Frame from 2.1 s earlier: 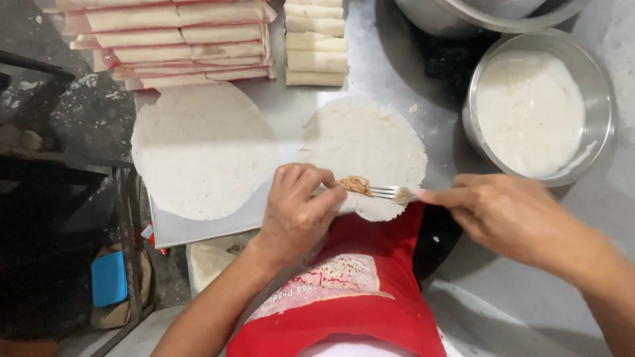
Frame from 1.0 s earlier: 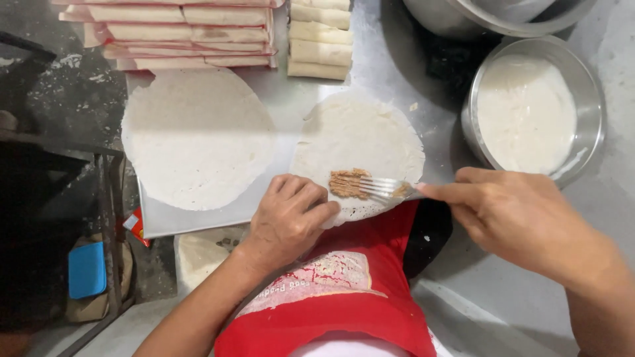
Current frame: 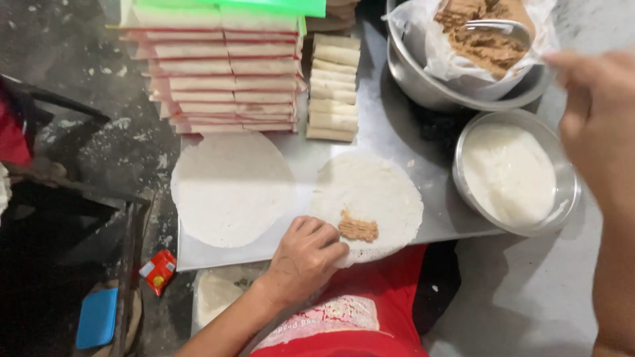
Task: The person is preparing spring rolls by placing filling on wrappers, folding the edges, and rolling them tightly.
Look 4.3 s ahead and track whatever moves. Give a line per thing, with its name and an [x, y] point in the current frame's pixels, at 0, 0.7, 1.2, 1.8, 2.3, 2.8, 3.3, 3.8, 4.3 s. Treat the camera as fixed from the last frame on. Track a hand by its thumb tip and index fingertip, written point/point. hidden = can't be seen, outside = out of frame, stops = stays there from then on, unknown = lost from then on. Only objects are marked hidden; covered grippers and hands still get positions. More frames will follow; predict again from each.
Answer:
metal fork: [524, 36] [528, 70] stops
white spring roll wrapper: [368, 206] [369, 190] [374, 197] [375, 196] [352, 189] [348, 188] [362, 186] [369, 183] [372, 183]
left hand: [341, 244]/[338, 252] [367, 214]/[362, 210] [363, 224]/[360, 227] [361, 215]/[374, 214] [336, 211]/[347, 209] [320, 207]/[330, 206] [354, 210]/[363, 203] [360, 211]/[368, 198] [362, 208]/[369, 203]
right hand: [564, 88]/[535, 61] [371, 223]/[371, 216] [373, 235]/[372, 235] [402, 229]/[402, 217] [376, 216]/[362, 209] [368, 222]/[362, 217] [375, 197]/[369, 188] [391, 166]/[395, 167] [388, 169]/[390, 163]

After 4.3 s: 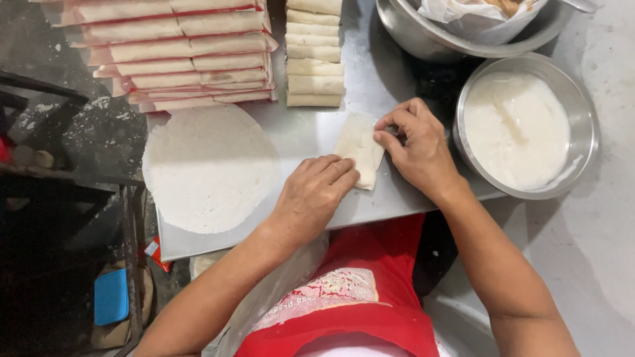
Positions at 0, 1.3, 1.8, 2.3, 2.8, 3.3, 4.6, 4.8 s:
white spring roll wrapper: [360, 152] [360, 156] [361, 155] [361, 152] [365, 155] [367, 142] [339, 132] [325, 42]
left hand: [350, 181]/[357, 174] [364, 188]/[373, 182] [356, 180]/[357, 180] [350, 164]/[349, 168] [346, 152]/[348, 153] [341, 136]/[347, 139] [323, 144]/[333, 122] [270, 159]/[267, 126]
right hand: [378, 134]/[381, 127] [392, 130]/[354, 124] [369, 187]/[366, 182] [367, 167]/[362, 165] [370, 152]/[366, 155] [386, 139]/[376, 141] [356, 127]/[354, 119] [352, 49]/[343, 37]

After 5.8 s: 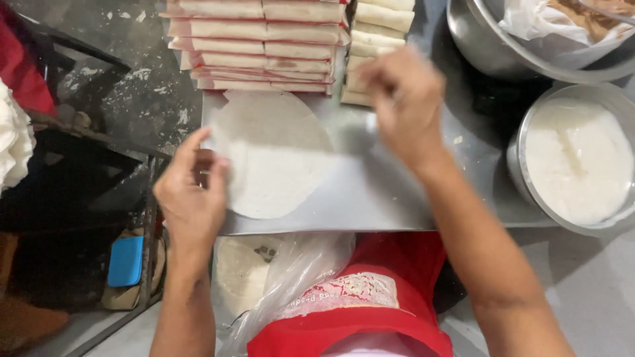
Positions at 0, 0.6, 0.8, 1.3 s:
white spring roll wrapper: [271, 154] [391, 166] [407, 176] [387, 177]
left hand: [222, 161]/[209, 128] [274, 166]/[267, 141] [352, 197]/[353, 180] [352, 225]/[366, 209]
right hand: [371, 83]/[356, 78] [447, 158]/[452, 125] [481, 189]/[485, 167] [514, 196]/[534, 175]

